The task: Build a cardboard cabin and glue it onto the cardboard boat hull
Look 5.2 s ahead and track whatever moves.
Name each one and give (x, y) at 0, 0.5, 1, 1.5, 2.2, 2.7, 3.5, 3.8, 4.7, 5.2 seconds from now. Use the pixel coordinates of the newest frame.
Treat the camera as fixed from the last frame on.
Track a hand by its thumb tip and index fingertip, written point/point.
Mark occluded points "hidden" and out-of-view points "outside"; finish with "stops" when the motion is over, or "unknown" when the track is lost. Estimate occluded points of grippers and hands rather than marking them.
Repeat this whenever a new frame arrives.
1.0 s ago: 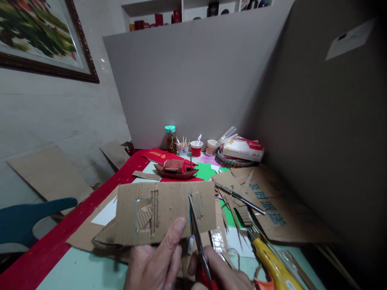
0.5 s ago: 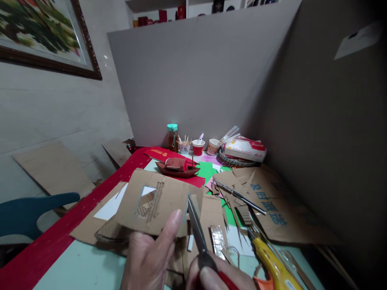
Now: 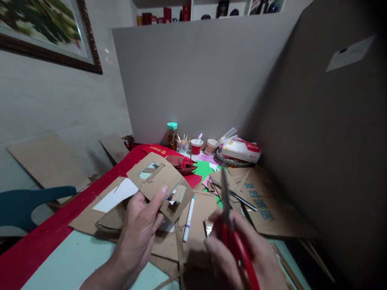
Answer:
cardboard panel with two windows: (161, 184) (182, 200) (193, 207) (198, 219) (196, 218) (197, 212) (196, 208) (199, 203) (202, 225) (193, 215)
red-handled scissors: (230, 230) (229, 222) (239, 207) (242, 204) (215, 251) (219, 232) (241, 205) (239, 204) (237, 202) (233, 197)
left hand: (174, 185)/(169, 183) (198, 208)/(197, 201) (202, 209)/(195, 195) (201, 212)/(202, 204) (200, 208)/(208, 197) (203, 210)/(196, 185) (193, 208)/(192, 211) (192, 211)/(195, 215) (201, 228)/(200, 230) (199, 218)/(197, 220)
right hand: (211, 228)/(212, 219) (202, 232)/(213, 205) (211, 219)/(224, 201) (215, 212)/(227, 199) (212, 244)/(215, 205) (206, 234)/(215, 198) (219, 206)/(227, 196) (215, 214)/(226, 200) (238, 207)/(236, 206) (205, 225)/(200, 223)

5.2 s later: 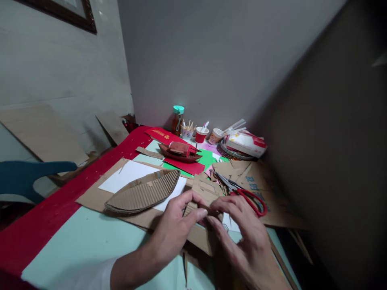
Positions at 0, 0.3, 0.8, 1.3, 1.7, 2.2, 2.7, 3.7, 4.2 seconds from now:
cardboard panel with two windows: (202, 205) (206, 202) (209, 203) (212, 206) (214, 207) (213, 205) (216, 204) (223, 198) (221, 195)
left hand: (208, 208)/(205, 210) (206, 208)/(208, 200) (205, 211)/(206, 202) (207, 215)/(211, 209) (208, 213)/(211, 216) (196, 209)/(207, 215) (203, 215)/(213, 221) (204, 202)/(198, 204) (206, 202)/(195, 206)
right hand: (214, 215)/(210, 214) (236, 213)/(237, 216) (230, 222)/(224, 213) (228, 224)/(218, 217) (226, 226)/(215, 214) (241, 207)/(244, 202) (221, 221)/(217, 221) (223, 219)/(220, 214) (226, 223)/(225, 215)

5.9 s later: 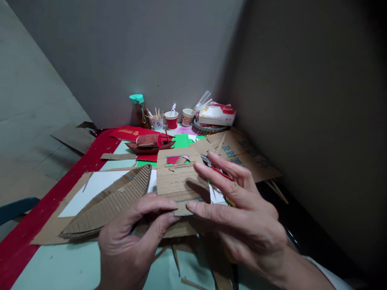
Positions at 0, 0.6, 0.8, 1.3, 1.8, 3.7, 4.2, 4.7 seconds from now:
cardboard panel with two windows: (182, 187) (179, 185) (177, 185) (171, 183) (181, 184) hidden hidden (181, 182)
small cardboard cutout: (183, 209) (182, 210) (181, 209) (185, 205) (184, 196) hidden hidden (178, 194)
left hand: (170, 208)/(174, 208) (168, 209)/(170, 206) (167, 209)/(170, 211) (163, 206)/(171, 211) (169, 197)/(175, 195) unknown
right hand: (203, 206)/(188, 206) (201, 210)/(188, 207) (199, 207)/(187, 205) (193, 205)/(196, 183) (192, 196)/(192, 201) unknown

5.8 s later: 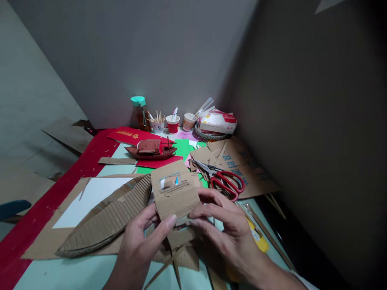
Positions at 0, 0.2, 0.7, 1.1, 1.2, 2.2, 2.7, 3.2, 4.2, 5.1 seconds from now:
cardboard panel with two windows: (178, 203) (178, 204) (175, 204) (177, 209) (180, 210) (194, 232) (191, 246) (181, 229) (170, 189) (189, 211)
red-handled scissors: (218, 176) (218, 176) (218, 176) (218, 176) (218, 176) (218, 176) (218, 176) (217, 173) (213, 175) (227, 179)
small cardboard cutout: (184, 221) (184, 222) (204, 196) hidden hidden hidden (197, 198) (197, 198) hidden hidden
left hand: (175, 210)/(176, 197) (175, 211)/(177, 200) (174, 210)/(174, 199) (171, 208)/(169, 196) (172, 210)/(171, 197) (161, 199)/(164, 204) (173, 211)/(174, 217) (166, 209)/(163, 202) (147, 201)/(144, 183) (169, 215)/(159, 205)
right hand: (193, 218)/(189, 220) (194, 214)/(191, 219) (212, 192)/(212, 196) (208, 192)/(200, 195) (206, 194)/(199, 195) (200, 202)/(194, 194) (195, 217)/(183, 209) (221, 175)/(215, 170) (214, 184)/(216, 177) (220, 185)/(223, 172)

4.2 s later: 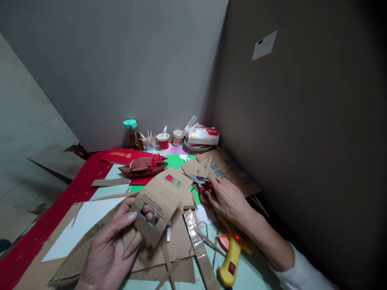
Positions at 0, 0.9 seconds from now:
cardboard panel with two windows: (161, 201) (179, 220)
red-handled scissors: (204, 184) (213, 185)
left hand: (140, 216)/(136, 199) (160, 225)/(151, 219)

